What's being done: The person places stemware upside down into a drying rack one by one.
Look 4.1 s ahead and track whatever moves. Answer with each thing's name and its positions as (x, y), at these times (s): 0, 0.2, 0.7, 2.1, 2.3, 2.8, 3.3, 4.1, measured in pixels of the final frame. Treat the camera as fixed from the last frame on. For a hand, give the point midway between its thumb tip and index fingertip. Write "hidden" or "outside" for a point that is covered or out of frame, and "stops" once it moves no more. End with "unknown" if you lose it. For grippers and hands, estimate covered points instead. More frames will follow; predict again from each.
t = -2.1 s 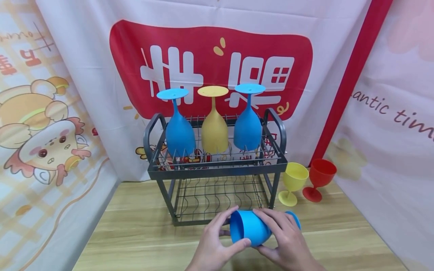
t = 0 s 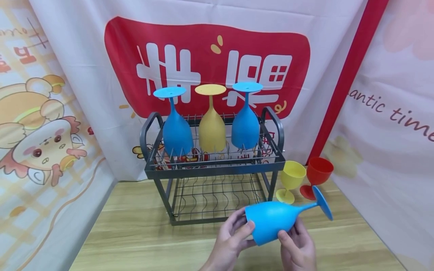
blue plastic goblet: (280, 219) (280, 221) (281, 223) (278, 221) (274, 220) (263, 216) (256, 210) (249, 194)
left hand: (246, 213) (247, 215) (248, 218) (159, 194) (160, 195) (165, 197) stops
right hand: (281, 215) (280, 217) (279, 218) (270, 216) (268, 214) (260, 212) (252, 205) (247, 191)

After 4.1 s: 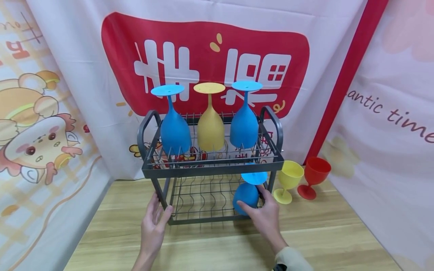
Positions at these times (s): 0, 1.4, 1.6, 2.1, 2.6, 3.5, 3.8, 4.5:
blue plastic goblet: (248, 194) (244, 184) stops
left hand: (161, 197) (160, 197) (160, 197) (160, 197) (160, 197) (160, 200) (161, 203) (192, 212)
right hand: (245, 191) (241, 183) (242, 182) (242, 181) (243, 182) (256, 204) (268, 212) (292, 204)

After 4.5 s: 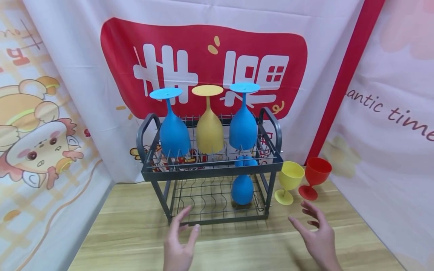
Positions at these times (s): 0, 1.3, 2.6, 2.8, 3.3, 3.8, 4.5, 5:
yellow plastic goblet: (290, 180) (290, 180) (290, 178) (289, 180) (296, 187) (296, 197) (273, 222) (261, 230)
left hand: (192, 215) (269, 210) (275, 206) (273, 205) (270, 199) (268, 201) (254, 217) (248, 226)
right hand: (293, 205) (291, 181) (288, 175) (288, 176) (293, 183) (292, 195) (264, 223) (250, 233)

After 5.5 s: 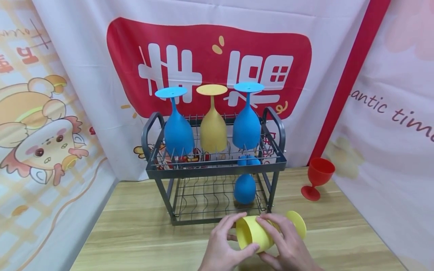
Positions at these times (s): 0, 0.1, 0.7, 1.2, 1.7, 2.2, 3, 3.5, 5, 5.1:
yellow plastic goblet: (262, 232) (263, 232) (270, 220) (271, 218) (273, 223) (274, 226) (276, 226) (266, 225) (221, 205) (220, 204)
left hand: (251, 227) (250, 226) (243, 215) (240, 213) (243, 218) (245, 222) (227, 217) (175, 197) (161, 188) (161, 189)
right hand: (252, 233) (253, 233) (273, 234) (275, 223) (273, 221) (271, 226) (271, 227) (261, 220) (216, 206) (215, 204)

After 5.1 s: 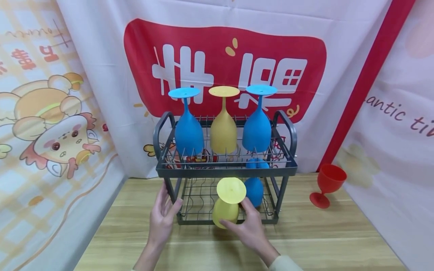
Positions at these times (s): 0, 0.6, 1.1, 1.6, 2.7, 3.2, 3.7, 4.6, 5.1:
yellow plastic goblet: (227, 206) (224, 196) (223, 192) (222, 190) stops
left hand: (170, 188) (170, 190) (170, 190) (170, 190) (169, 190) (169, 191) (170, 192) (170, 195) (171, 196)
right hand: (223, 206) (220, 195) (220, 190) (219, 188) (222, 187) (237, 201) (268, 217) (324, 208) (337, 187)

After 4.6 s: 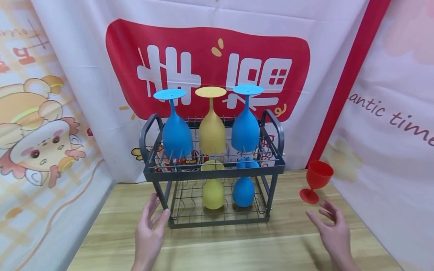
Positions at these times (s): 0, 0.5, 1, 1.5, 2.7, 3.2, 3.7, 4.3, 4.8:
red plastic goblet: (317, 179) (317, 179) (317, 179) (316, 178) (319, 188) (300, 207) (273, 219) (261, 226) (260, 227)
left hand: (159, 198) (161, 200) (160, 201) (160, 201) (204, 209) (228, 212) (247, 209) (257, 216) (255, 215)
right hand: (313, 203) (325, 183) (320, 176) (311, 175) (314, 187) (295, 205) (270, 219) (258, 225) (256, 229)

